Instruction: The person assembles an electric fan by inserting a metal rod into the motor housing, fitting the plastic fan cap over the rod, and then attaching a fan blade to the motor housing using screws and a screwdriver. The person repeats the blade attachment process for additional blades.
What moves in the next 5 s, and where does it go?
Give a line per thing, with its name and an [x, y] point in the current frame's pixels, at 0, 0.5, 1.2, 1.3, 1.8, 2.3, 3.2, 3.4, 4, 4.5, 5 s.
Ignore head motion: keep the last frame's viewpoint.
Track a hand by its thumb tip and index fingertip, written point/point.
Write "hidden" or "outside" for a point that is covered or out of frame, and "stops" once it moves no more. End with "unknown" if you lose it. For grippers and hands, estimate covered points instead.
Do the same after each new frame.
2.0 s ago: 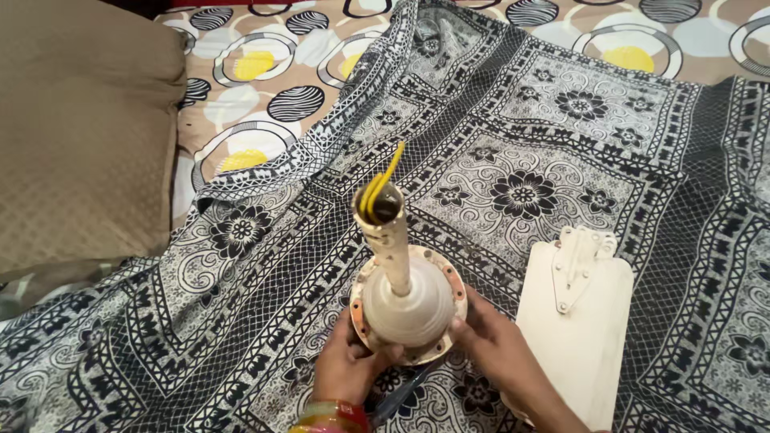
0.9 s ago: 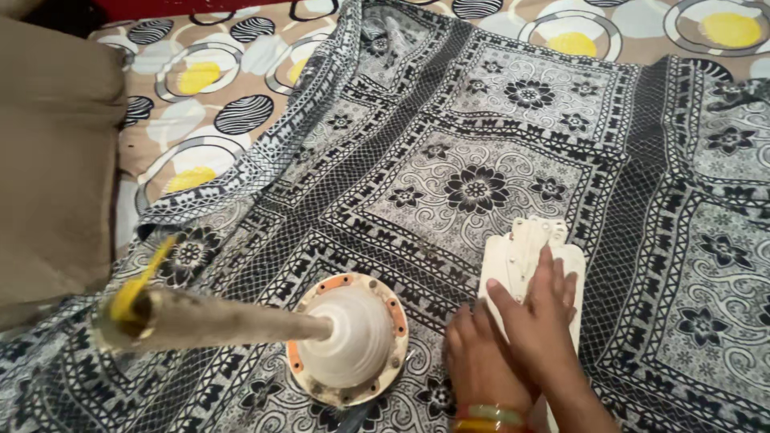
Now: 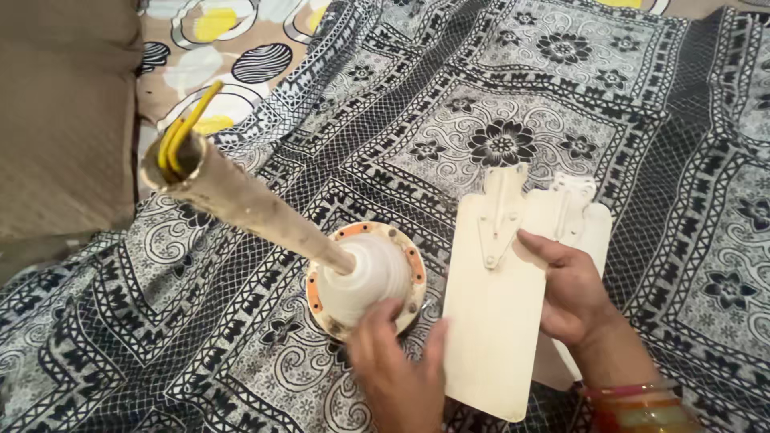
fan motor housing with rod and cap: [365, 278] [365, 262] [349, 241] [350, 241] [351, 261] [346, 260] [346, 258] stops
cream fan blade with bracket: [496, 298] [536, 265] [531, 282] [519, 289] [551, 265] [513, 283] [479, 303] [477, 306] [474, 310] [473, 318] [467, 313]
left hand: [456, 327]/[393, 300] [415, 293]/[313, 256] [366, 283]/[333, 273] [360, 288]/[339, 276] [329, 308]/[325, 290] [309, 306]/[305, 302] [447, 208]/[446, 209] [452, 210]/[447, 208] [457, 226]/[454, 222] [381, 305]/[376, 300] [374, 304]/[368, 295]
right hand: [526, 233]/[486, 237] [579, 216]/[530, 204] [569, 222]/[542, 226] [557, 228]/[531, 233] [666, 203]/[569, 168] [550, 209]/[501, 211] [495, 249]/[493, 251] [491, 249]/[488, 249] [475, 256]/[468, 250] [471, 270]/[499, 233] [412, 302]/[402, 282]

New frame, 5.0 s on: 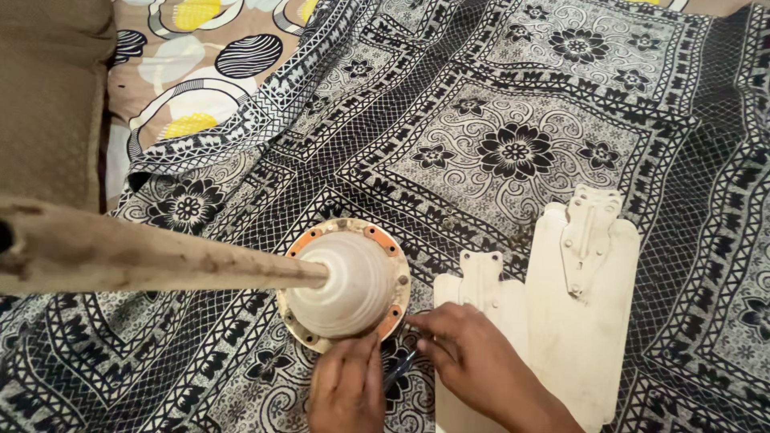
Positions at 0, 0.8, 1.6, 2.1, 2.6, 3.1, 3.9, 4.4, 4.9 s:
left hand: [375, 346]/[367, 337] [371, 348]/[362, 337] [431, 307]/[425, 295] [453, 232]/[445, 232] [456, 233]/[442, 227] [434, 305]/[425, 294] [389, 333]/[383, 320] [391, 332]/[383, 315] [393, 328]/[385, 311]
right hand: [419, 345]/[407, 320] [397, 371]/[385, 342] [452, 324]/[433, 292] [473, 292]/[469, 239] [469, 299]/[463, 239] [445, 293]/[432, 299] [403, 314]/[405, 308] [407, 322]/[399, 305] [408, 324]/[398, 304]

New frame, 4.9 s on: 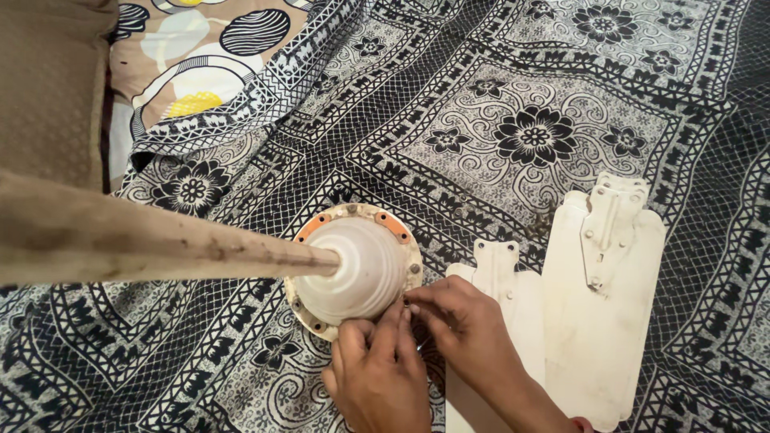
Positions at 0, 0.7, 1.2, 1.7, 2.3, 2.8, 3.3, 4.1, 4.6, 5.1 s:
cream fan blade with bracket: [496, 351] [496, 351] [495, 363] [503, 378] [515, 401] [539, 379] [472, 396] [484, 415] [485, 413] [491, 406]
small metal screw: hidden hidden hidden hidden hidden hidden [366, 357] [384, 348] [388, 346] [392, 344]
left hand: [405, 317]/[397, 299] [536, 241]/[522, 233] [466, 366]/[455, 346] [472, 341]/[465, 314] [488, 357]/[503, 333] [366, 391]/[361, 357] [357, 360]/[355, 338] [376, 355]/[372, 337] [391, 354]/[384, 341] [365, 343]/[361, 332]
right hand: [420, 313]/[411, 292] [524, 334]/[551, 312] [491, 334]/[540, 277] [531, 324]/[534, 320] [499, 351]/[515, 274] [483, 330]/[512, 294] [459, 348]/[457, 353] [462, 357]/[473, 370] [461, 356]/[466, 371] [471, 351]/[474, 362]

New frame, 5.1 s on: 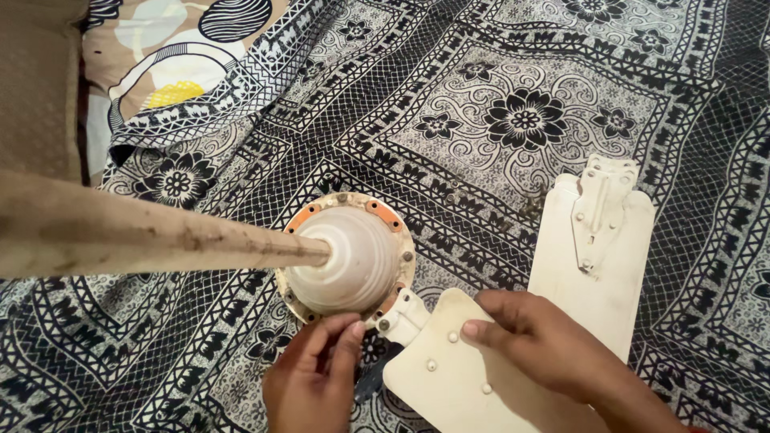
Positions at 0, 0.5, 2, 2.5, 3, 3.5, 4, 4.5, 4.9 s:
cream fan blade with bracket: [485, 381] [477, 380] [469, 380] [468, 382] [464, 390] [465, 396] [466, 382] [466, 382] [460, 385]
blue screwdriver: [372, 376] hidden hidden hidden hidden [280, 389] [331, 365] [312, 360] [296, 382]
left hand: [357, 325]/[352, 315] [371, 338]/[371, 314] [384, 327]/[374, 318] [386, 326]/[373, 315] [367, 368]/[355, 353] [271, 411]/[284, 397] [326, 388]/[333, 372] [304, 374]/[287, 361] [277, 383]/[271, 361]
right hand: [463, 328]/[467, 340] [456, 325]/[449, 331] [445, 320]/[467, 328] [446, 323]/[467, 330] [400, 355]/[400, 312] [394, 346]/[396, 317] [357, 374]/[335, 384] [374, 364]/[369, 349] [424, 328]/[429, 286]

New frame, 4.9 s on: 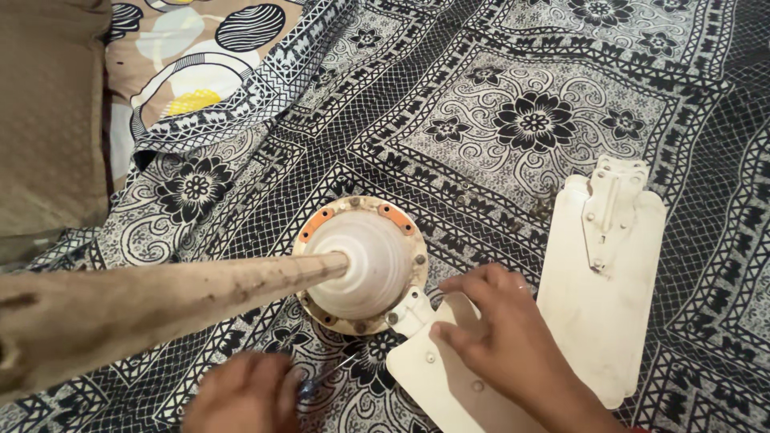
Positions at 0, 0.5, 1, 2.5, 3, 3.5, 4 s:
cream fan blade with bracket: [476, 385] [480, 387] [480, 386] [490, 380] [495, 387] [499, 365] [510, 383]
blue screwdriver: [315, 381] [279, 417] stops
left hand: [296, 383]/[289, 362] [392, 340]/[385, 316] [384, 341]/[390, 314] [375, 343]/[378, 332] [390, 344]/[382, 341] [369, 339]/[378, 335] [426, 350]/[424, 339]
right hand: [439, 329]/[444, 287] [454, 324]/[451, 285] [454, 322]/[447, 282] [464, 319]/[459, 306] [459, 327]/[459, 298] [473, 293]/[458, 288] [464, 317]/[425, 318]

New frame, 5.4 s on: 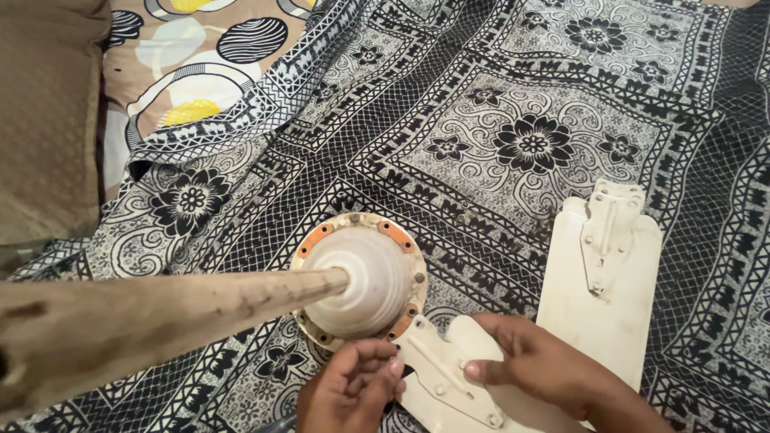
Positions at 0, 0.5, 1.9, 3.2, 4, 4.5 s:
cream fan blade with bracket: [493, 403] [490, 403] [482, 403] [491, 418] [496, 422] [491, 432]
left hand: [395, 364]/[391, 348] [390, 366]/[387, 358] [395, 345]/[389, 328] [397, 341]/[391, 342] [402, 358]/[398, 341] [399, 358]/[392, 351]
right hand: [459, 369]/[441, 344] [463, 377]/[438, 345] [451, 361]/[443, 338] [445, 364]/[444, 307] [444, 367]/[439, 304] [443, 374]/[441, 309]

